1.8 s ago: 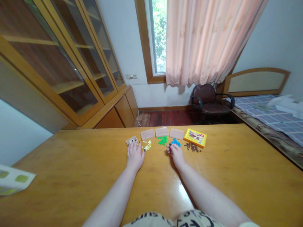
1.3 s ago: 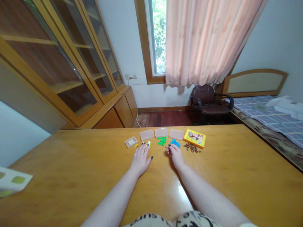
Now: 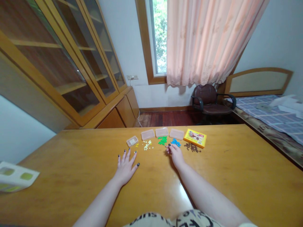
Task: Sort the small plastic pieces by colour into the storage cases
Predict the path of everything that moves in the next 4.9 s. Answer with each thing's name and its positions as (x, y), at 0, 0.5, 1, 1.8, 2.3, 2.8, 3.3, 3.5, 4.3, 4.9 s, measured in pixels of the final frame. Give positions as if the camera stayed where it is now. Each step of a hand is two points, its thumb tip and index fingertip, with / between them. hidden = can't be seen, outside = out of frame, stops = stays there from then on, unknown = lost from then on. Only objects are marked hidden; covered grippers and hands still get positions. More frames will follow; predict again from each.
left hand: (138, 164)/(137, 153) (136, 161)/(134, 151) (148, 161)/(148, 149) (149, 152)/(145, 142) (151, 152)/(151, 143) (157, 159)/(158, 150) (140, 158)/(141, 149) (145, 152)/(145, 143) (156, 155)/(152, 144) (145, 149)/(141, 142)
right hand: (169, 144)/(167, 147) (169, 144)/(167, 147) (168, 145)/(167, 148) (168, 145)/(166, 148) (168, 145)/(166, 148) (168, 145)/(166, 148) (168, 145)/(166, 148) (168, 145)/(166, 148) (168, 145)/(166, 148) (151, 165)/(152, 152)

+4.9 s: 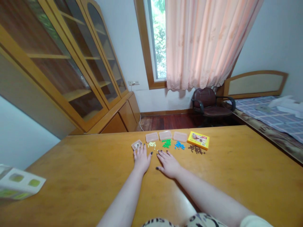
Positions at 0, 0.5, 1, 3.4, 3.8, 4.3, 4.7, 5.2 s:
small clear plastic case with white label: (136, 145) (138, 143) (133, 142) (160, 166) (162, 160) (165, 157) stops
left hand: (150, 152)/(145, 145) (136, 147)/(136, 141) (132, 147)/(131, 141) (156, 152)/(158, 152) (148, 149)/(151, 147) (144, 148)/(142, 146) (141, 148)/(143, 148) (149, 158)/(148, 158)
right hand: (156, 168)/(156, 155) (156, 174)/(156, 156) (170, 171)/(167, 161) (163, 160)/(160, 154) (165, 163)/(164, 158) (166, 160)/(167, 152) stops

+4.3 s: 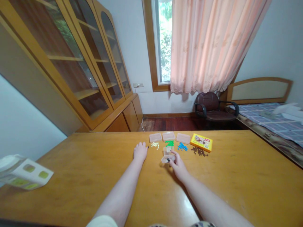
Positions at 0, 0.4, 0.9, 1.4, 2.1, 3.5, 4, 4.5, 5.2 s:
left hand: (147, 147)/(145, 146) (144, 148)/(146, 148) (152, 158)/(151, 158) (155, 157)/(154, 159) (150, 161)/(145, 159) (155, 157)/(155, 160) (150, 160)/(146, 159) (146, 161)/(146, 162) (150, 160)/(147, 163)
right hand: (169, 160)/(170, 152) (169, 159)/(170, 152) (168, 161)/(169, 153) (166, 166)/(166, 155) stops

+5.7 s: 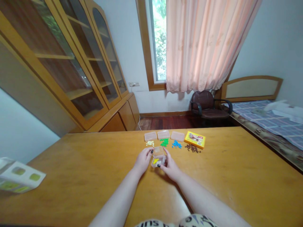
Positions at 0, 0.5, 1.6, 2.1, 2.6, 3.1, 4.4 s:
small clear plastic case with white label: (158, 159) (159, 159) (142, 147) (138, 141) (138, 141) (153, 154) (161, 165)
left hand: (152, 152)/(154, 150) (156, 165)/(156, 155) (141, 152)/(142, 149) (137, 147)/(139, 144) (139, 147)/(137, 139) (152, 162)/(151, 149) (155, 162)/(155, 156)
right hand: (159, 165)/(163, 148) (162, 161)/(161, 155) (164, 156)/(163, 149) (164, 156)/(163, 150) (164, 156)/(163, 151) (160, 161)/(162, 149) (166, 156)/(163, 156)

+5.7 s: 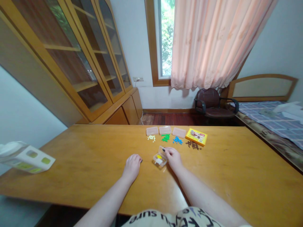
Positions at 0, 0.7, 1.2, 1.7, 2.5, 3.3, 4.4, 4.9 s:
small clear plastic case with white label: (160, 160) (159, 157) (158, 155) (144, 145) (133, 138) stops
larger translucent plastic case: (152, 131) (152, 131) (152, 131) (152, 131) (152, 130) (163, 147) stops
bright yellow plastic pieces: (160, 157) (159, 154) (157, 153) (148, 145) hidden (137, 138) stops
left hand: (140, 160)/(141, 162) (159, 162)/(157, 148) (159, 160)/(157, 148) (143, 149)/(142, 141) (152, 133)/(154, 128) (159, 151)/(163, 143) (160, 148)/(162, 147) (160, 150)/(164, 148)
right hand: (165, 150)/(162, 151) (165, 149)/(162, 149) (161, 154)/(159, 150) (164, 150)/(164, 147) (165, 149)/(165, 147) (163, 153)/(166, 142) stops

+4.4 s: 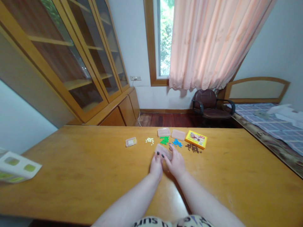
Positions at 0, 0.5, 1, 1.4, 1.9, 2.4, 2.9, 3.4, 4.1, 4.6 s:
left hand: (159, 151)/(161, 150) (160, 154)/(163, 152) (159, 154)/(166, 153) (159, 153)/(162, 152) (151, 152)/(156, 147) (149, 150)/(148, 145) (155, 149)/(154, 145) (155, 143)/(152, 135) (152, 141)/(152, 141) (151, 142)/(151, 144)
right hand: (164, 156)/(169, 145) (163, 156)/(168, 146) (163, 157)/(166, 150) (162, 157)/(164, 151) (172, 147)/(169, 148) (169, 148)/(168, 150) (168, 149)/(165, 155) (173, 147)/(169, 151) (172, 147)/(168, 147) (172, 146)/(167, 149)

